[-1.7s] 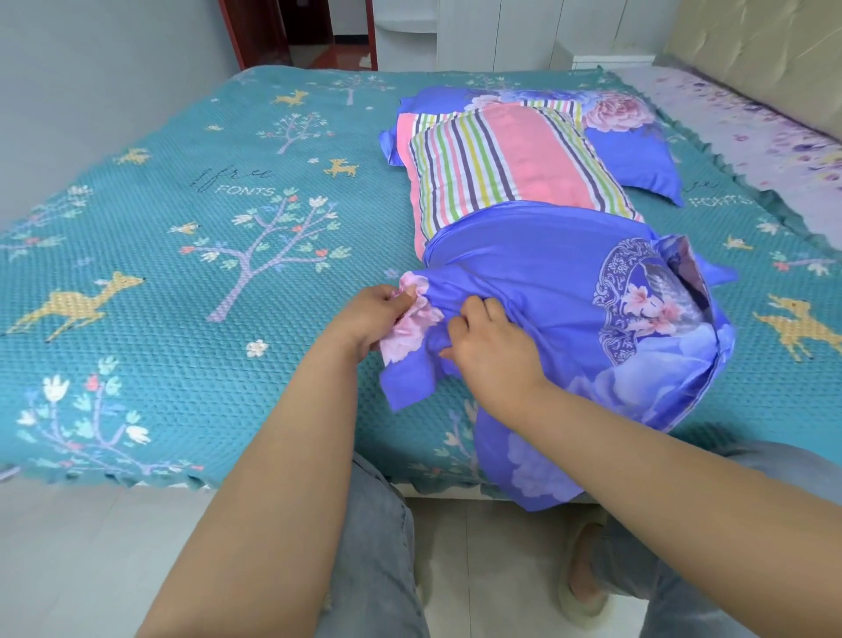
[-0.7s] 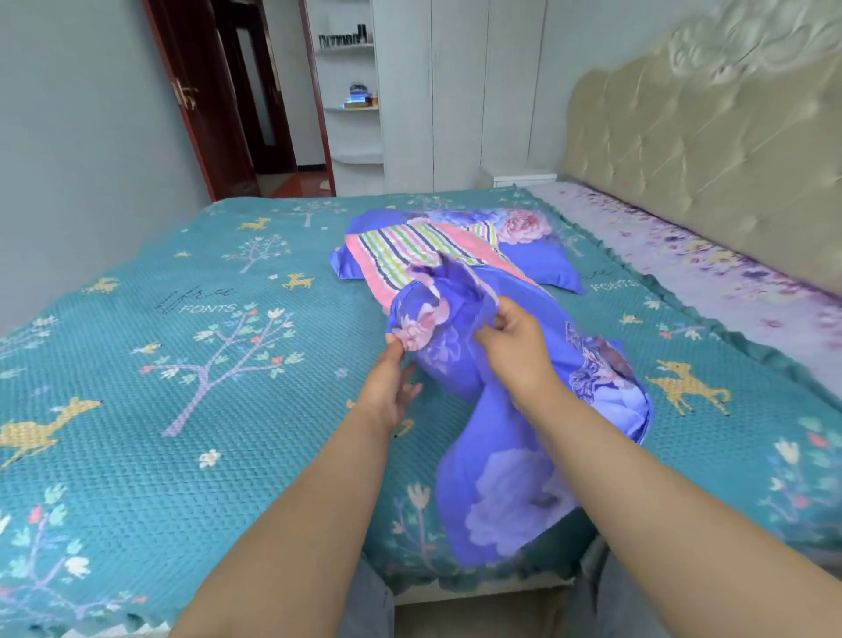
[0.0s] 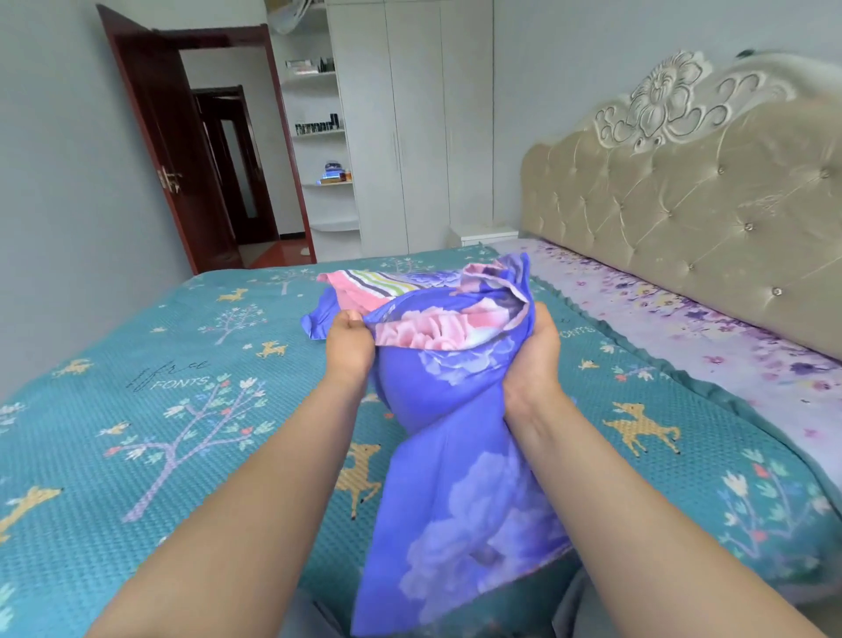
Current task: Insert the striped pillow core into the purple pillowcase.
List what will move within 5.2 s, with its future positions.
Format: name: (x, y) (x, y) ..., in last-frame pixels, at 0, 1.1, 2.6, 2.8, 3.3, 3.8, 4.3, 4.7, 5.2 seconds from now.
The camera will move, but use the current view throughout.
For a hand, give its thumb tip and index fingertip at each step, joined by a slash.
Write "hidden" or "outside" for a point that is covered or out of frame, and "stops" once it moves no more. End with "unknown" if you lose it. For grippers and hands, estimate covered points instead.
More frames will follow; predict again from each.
pink striped pillow core: (375, 287) (136, 365) (121, 361) (95, 362) (79, 389) (105, 369) (118, 361) (100, 369) (119, 358)
purple floral pillowcase: (450, 401) (361, 426) (333, 429) (345, 444) (332, 453) (331, 453) (330, 435) (312, 445) (334, 437)
left hand: (349, 313)/(361, 324) (290, 334)/(270, 353) (244, 325)/(232, 339) (230, 338)/(211, 343) (308, 398)/(291, 403) (363, 396)/(344, 380) (326, 401)/(315, 403) (300, 377)/(295, 384) (354, 375)/(338, 405)
right hand: (509, 297)/(487, 292) (465, 343)/(446, 344) (432, 322)/(409, 363) (394, 367)/(394, 381) (356, 323)/(350, 325) (359, 343)/(357, 348) (291, 304)/(318, 319) (348, 366)/(352, 363) (328, 320)/(338, 324)

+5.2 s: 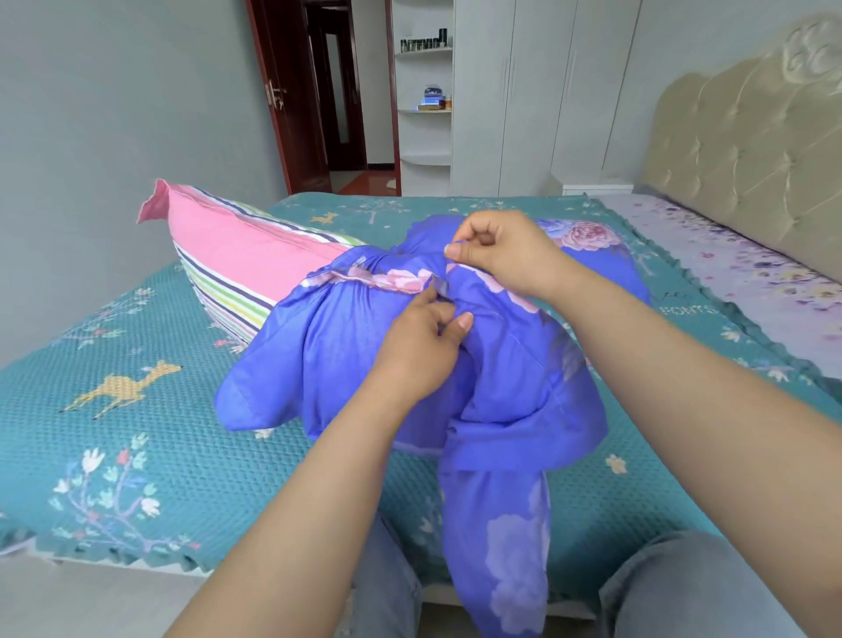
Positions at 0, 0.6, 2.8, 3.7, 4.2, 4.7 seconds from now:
pink striped pillow core: (241, 259) (222, 263) (187, 297) (254, 255) (244, 261) (240, 261)
purple floral pillowcase: (434, 375) (416, 371) (396, 375) (429, 354) (433, 356) (425, 372)
left hand: (462, 315)/(443, 343) (414, 258)/(415, 282) (375, 299)/(380, 306) (448, 266)/(444, 267) (407, 261)/(398, 261) (442, 286)/(417, 270)
right hand: (443, 251)/(455, 257) (475, 249)/(486, 265) (470, 288)/(485, 277) (482, 326)/(468, 324) (496, 301)/(498, 297) (485, 342)/(479, 331)

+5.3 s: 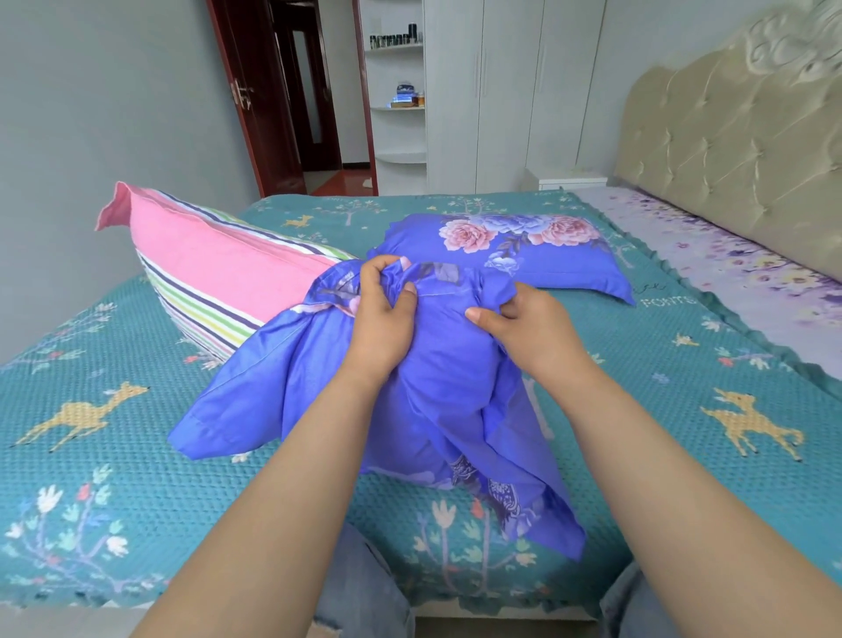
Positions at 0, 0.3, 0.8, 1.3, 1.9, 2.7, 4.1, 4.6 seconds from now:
pink striped pillow core: (221, 267) (222, 265) (198, 269) (171, 273) (232, 212) (252, 238) (319, 260) (337, 228)
purple floral pillowcase: (421, 381) (414, 382) (396, 367) (377, 381) (383, 419) (473, 378) (503, 371) (509, 366)
left hand: (411, 286)/(403, 263) (425, 291)/(407, 259) (333, 260)/(305, 277) (323, 283)/(291, 307) (294, 224)/(286, 231) (356, 240)/(341, 258) (383, 264)/(383, 279) (391, 319)/(422, 248)
right hand: (466, 311)/(486, 317) (449, 308)/(477, 323) (481, 289)/(479, 298) (461, 290)/(462, 290) (364, 336)/(436, 366) (631, 252)/(629, 292) (643, 265)/(659, 296) (633, 237)/(643, 268)

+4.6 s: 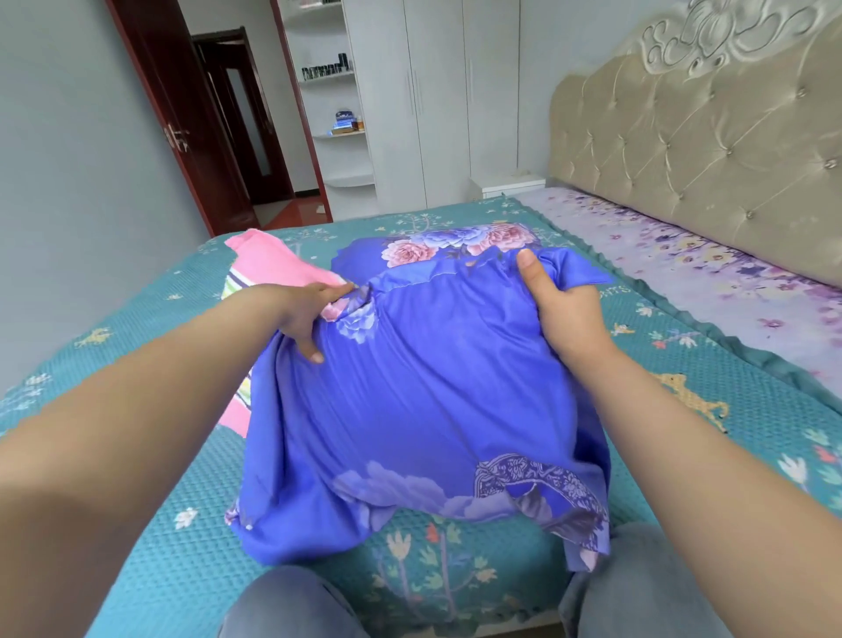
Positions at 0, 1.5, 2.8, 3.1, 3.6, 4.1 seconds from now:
pink striped pillow core: (263, 270) (445, 297) stops
purple floral pillowcase: (434, 388) (437, 400) (368, 406) (370, 412) (387, 424) (413, 427)
left hand: (319, 357)/(345, 280) (326, 453)/(329, 472) (387, 439)/(392, 407) (426, 419)/(420, 419) (427, 421)/(432, 415) (485, 391)/(488, 393)
right hand: (519, 254)/(532, 281) (300, 431)/(325, 432) (443, 416)/(458, 446) (423, 459)/(448, 469) (449, 426)/(456, 429) (452, 443)/(456, 427)

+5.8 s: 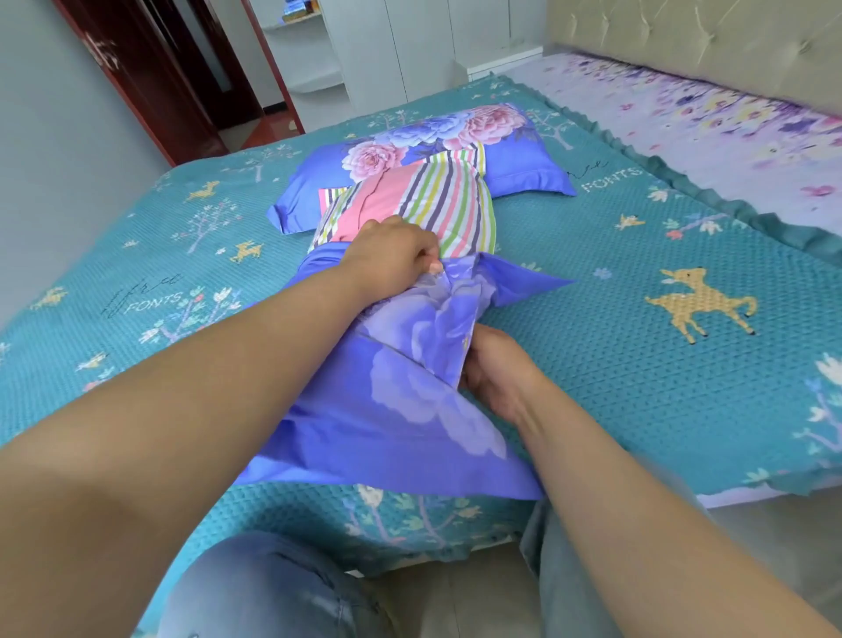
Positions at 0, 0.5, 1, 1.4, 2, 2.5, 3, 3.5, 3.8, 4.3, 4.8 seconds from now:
pink striped pillow core: (421, 208) (411, 208) (390, 208) (405, 214) (406, 216) (542, 270) (532, 273) (541, 277) (527, 278) stops
purple floral pillowcase: (395, 368) (375, 385) (355, 398) (388, 387) (356, 375) (309, 291) (318, 279) (329, 306) (344, 306) (322, 309) (318, 316)
left hand: (435, 261)/(430, 259) (423, 331)/(414, 319) (398, 322)/(368, 341) (436, 316)/(411, 269) (358, 356)/(377, 335) (342, 331)/(322, 324) (330, 322)/(335, 336) (391, 350)/(384, 373) (354, 331)/(349, 355) (281, 352)/(276, 370) (357, 378)/(352, 392)
right hand: (443, 326)/(435, 335) (440, 332)/(437, 331) (431, 289)/(419, 301) (484, 278)/(481, 263) (453, 256)/(462, 260) (355, 350)/(362, 354) (380, 344)/(374, 313) (392, 300)/(383, 315) (412, 303)/(405, 302) (346, 333)/(381, 271) (351, 342)/(357, 307)

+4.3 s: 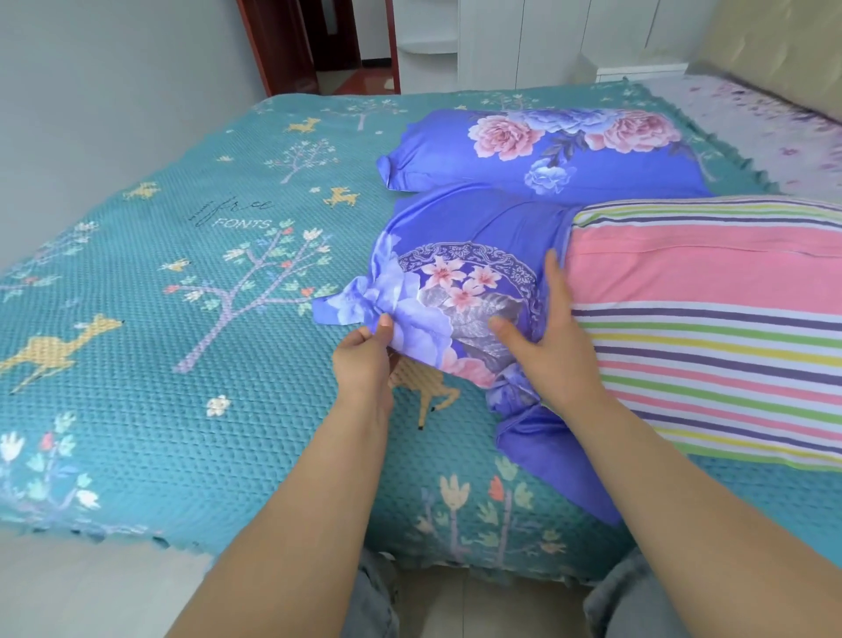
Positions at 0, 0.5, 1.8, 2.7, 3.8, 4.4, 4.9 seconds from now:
purple floral pillowcase: (460, 283) (447, 289) (452, 269) (446, 273) (458, 261) (463, 264) (465, 256)
left hand: (396, 315)/(391, 334) (471, 368)/(463, 381) (426, 335)/(421, 340) (392, 344)/(393, 357) (409, 315)/(402, 325) (436, 329)/(434, 333) (417, 307)/(402, 309)
right hand: (488, 318)/(538, 260) (476, 327)/(491, 291) (430, 306)/(426, 295) (431, 359)/(410, 353) (419, 312)/(407, 294) (431, 300)/(430, 321) (460, 292)/(463, 265)

